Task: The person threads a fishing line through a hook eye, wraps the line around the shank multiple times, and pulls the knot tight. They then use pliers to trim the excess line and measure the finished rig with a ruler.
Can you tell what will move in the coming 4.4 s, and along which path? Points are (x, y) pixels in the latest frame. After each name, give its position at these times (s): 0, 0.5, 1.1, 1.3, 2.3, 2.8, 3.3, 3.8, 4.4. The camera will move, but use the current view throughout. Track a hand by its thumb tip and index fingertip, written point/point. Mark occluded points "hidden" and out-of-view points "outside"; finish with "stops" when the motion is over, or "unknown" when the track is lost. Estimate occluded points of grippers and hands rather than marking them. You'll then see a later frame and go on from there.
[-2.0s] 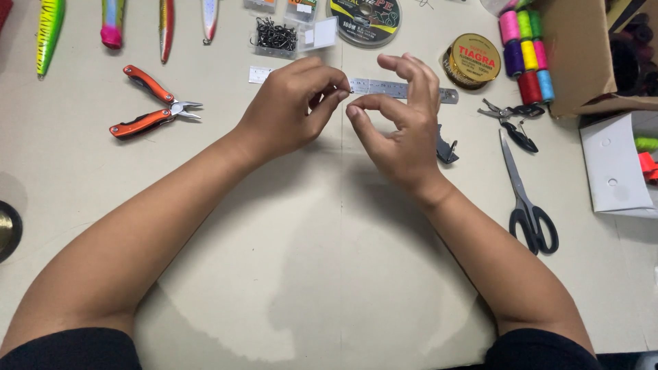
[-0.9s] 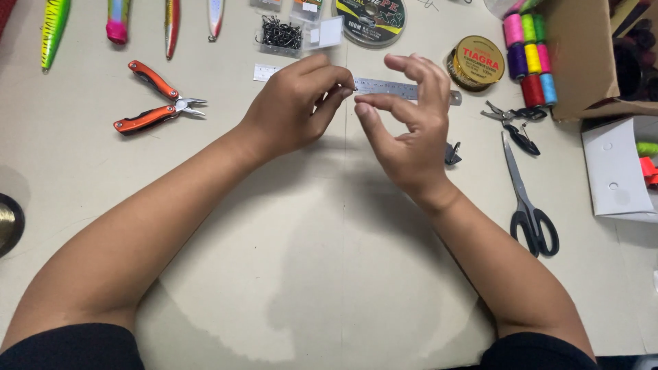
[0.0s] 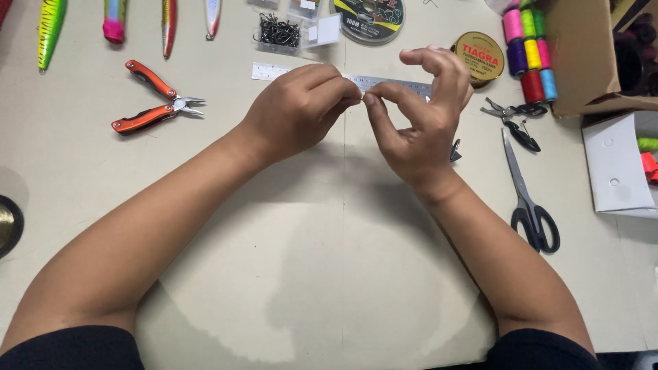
small black fishing hook: (362, 98) (365, 104) (353, 84) (356, 88) (366, 99) (362, 93) (369, 106) (369, 110) (359, 84)
thin clear fishing line: (364, 96) (365, 98) (353, 87) (354, 94) (370, 92) (367, 92) (371, 98) (370, 105) (356, 90)
left hand: (352, 93)/(348, 96) (356, 98)/(354, 97) (348, 88)/(351, 87) (350, 89)/(352, 91) (354, 97)/(354, 98) (351, 94)/(352, 93) (357, 106)/(358, 105) (358, 103)/(362, 102) (353, 85)/(356, 85)
right hand: (371, 90)/(373, 92) (367, 93)/(367, 97) (348, 106)/(353, 86) (351, 103)/(352, 97) (376, 83)/(377, 87) (377, 86)/(376, 92) (380, 85)/(378, 91) (373, 98)/(370, 101) (356, 98)/(360, 87)

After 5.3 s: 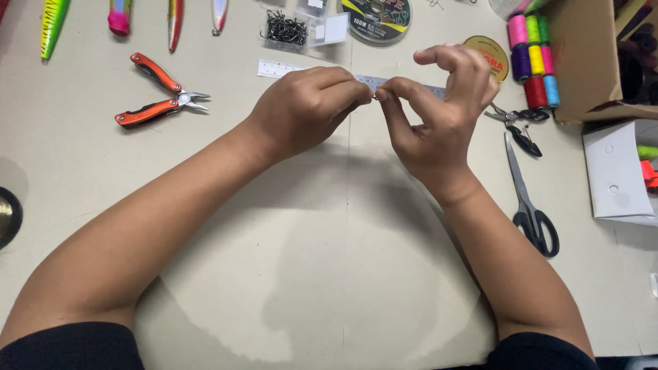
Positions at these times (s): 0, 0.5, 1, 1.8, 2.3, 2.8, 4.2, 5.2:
small black fishing hook: (373, 97) (376, 105) (366, 82) (370, 95) (372, 98) (371, 94) (375, 97) (370, 95)
thin clear fishing line: (375, 96) (379, 119) (366, 86) (372, 95) (375, 95) (374, 92) (378, 98) (372, 98)
right hand: (383, 84)/(387, 91) (379, 98)/(377, 98) (366, 98)/(370, 83) (382, 89)/(381, 99) (379, 90)/(381, 94) (381, 91)/(381, 84) (382, 96)/(384, 101) (375, 89)/(380, 95)

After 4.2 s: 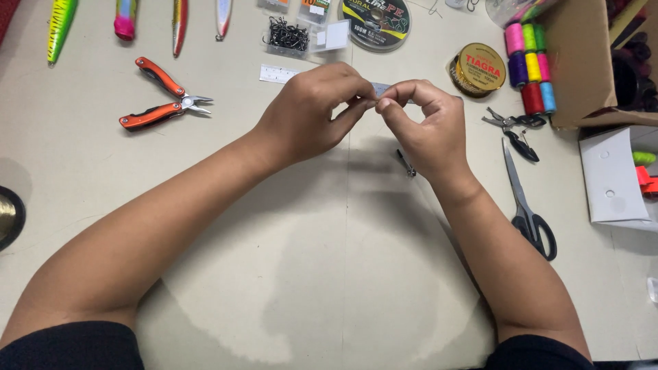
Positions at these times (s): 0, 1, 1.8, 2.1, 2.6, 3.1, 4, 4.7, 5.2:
small black fishing hook: (375, 102) (370, 100) (373, 99) (360, 103) (348, 114) (355, 107) stops
thin clear fishing line: (377, 103) (372, 102) (374, 102) (353, 97) (357, 140) stops
left hand: (372, 100)/(369, 100) (369, 102)/(363, 109) (372, 103)/(373, 99) (344, 89)/(360, 77) (339, 102)/(363, 92) (341, 104)/(359, 96) (341, 106)/(358, 101) (342, 106)/(357, 102) (341, 109)/(364, 96)
right hand: (382, 101)/(384, 106) (375, 94)/(379, 99) (378, 99)/(381, 98) (371, 105)/(369, 108) (357, 116)/(354, 116) (365, 109)/(362, 109) (363, 110)/(360, 110) (364, 108)/(361, 108) (363, 110)/(361, 116)

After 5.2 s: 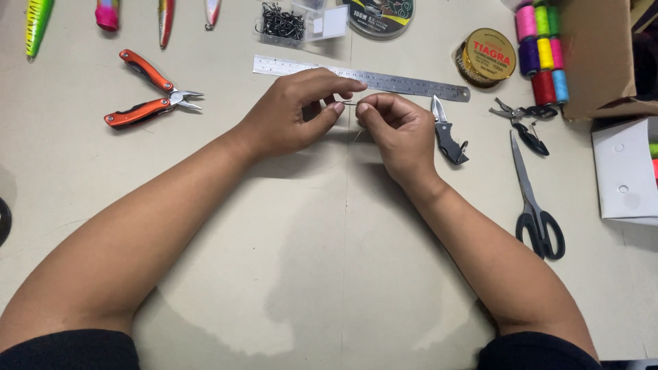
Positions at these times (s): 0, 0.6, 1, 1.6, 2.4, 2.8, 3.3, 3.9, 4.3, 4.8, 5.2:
small black fishing hook: (351, 104) (349, 106) (349, 106) (350, 101) (350, 102) (350, 102) (349, 104) (364, 90) (362, 86) (366, 87) (356, 95)
thin clear fishing line: (359, 134) (357, 136) (357, 135) (358, 133) (358, 133) (358, 133) (358, 134) (363, 99) (377, 107) (376, 107) (366, 110)
left hand: (338, 105)/(362, 91) (337, 105)/(360, 80) (339, 106)/(359, 94) (341, 103)/(359, 96) (343, 105)/(359, 96) (342, 103)/(357, 97) (340, 102)/(360, 90) (355, 92)/(362, 82) (379, 117)/(384, 109) (379, 113)/(386, 110) (373, 109)/(375, 111)
right hand: (361, 105)/(359, 112) (359, 108)/(357, 113) (358, 108)/(356, 113) (361, 105)/(359, 110) (361, 105)/(359, 108) (362, 104)/(359, 108) (359, 107)/(358, 110) (377, 92)/(376, 89) (380, 96)/(374, 92) (382, 95)/(373, 95) (373, 103)/(365, 107)

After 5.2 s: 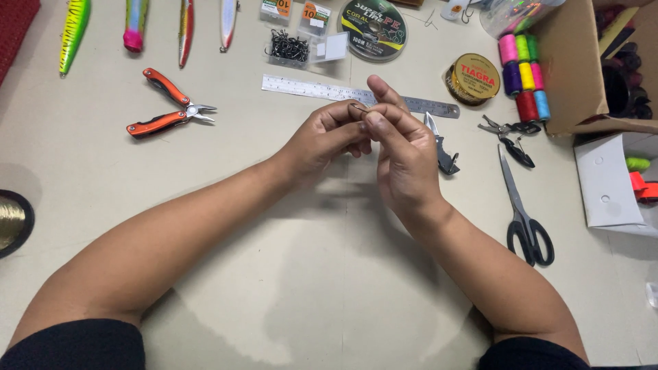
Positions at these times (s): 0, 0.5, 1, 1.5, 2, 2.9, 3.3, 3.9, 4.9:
small black fishing hook: (357, 109) (354, 112) (350, 114) (366, 97) (354, 104) (360, 111) (357, 113) (365, 115) (358, 110)
thin clear fishing line: (365, 122) (362, 124) (358, 124) (356, 100) (364, 111) (354, 121) (352, 122) (362, 123) (357, 113)
left hand: (371, 122)/(374, 124) (367, 130)/(370, 130) (368, 135)/(369, 136) (344, 107)/(351, 93) (366, 108)/(361, 107) (355, 103)/(347, 109) (357, 106)/(349, 110) (362, 111)/(359, 115) (353, 105)/(349, 107)
right hand: (372, 116)/(364, 120) (368, 121)/(364, 119) (363, 123)/(362, 119) (381, 106)/(378, 103) (368, 112)/(368, 112) (371, 113)/(371, 117) (364, 116)/(365, 109) stops

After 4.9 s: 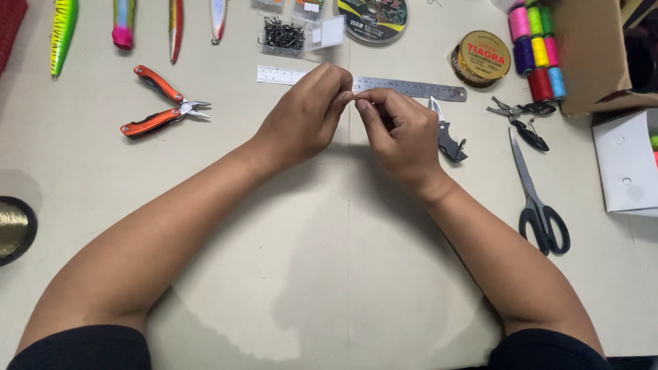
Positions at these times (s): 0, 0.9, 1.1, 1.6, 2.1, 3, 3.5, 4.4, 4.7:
orange-handled pliers: (168, 105) (168, 105) (168, 105) (173, 99) (291, 103) (308, 123) stops
small black fishing hook: (354, 97) (349, 117) (348, 116) (341, 124) (342, 119) (338, 122) (339, 116) (332, 109) (333, 108)
thin clear fishing line: (354, 101) (320, 170) (283, 172) (251, 175) (305, 160) (321, 179) (316, 178) (292, 178) (294, 177)
left hand: (348, 92)/(345, 95) (331, 52)/(330, 38) (255, 103)/(258, 70) (187, 108)/(171, 90) (298, 94)/(306, 102) (320, 129)/(318, 111) (317, 126)/(310, 111) (313, 125)/(308, 115) (313, 125)/(308, 117)
right hand: (364, 102)/(360, 101) (358, 110)/(357, 116) (361, 109)/(359, 114) (354, 118)/(352, 121) (356, 115)/(349, 114) (351, 116)/(346, 119) stops

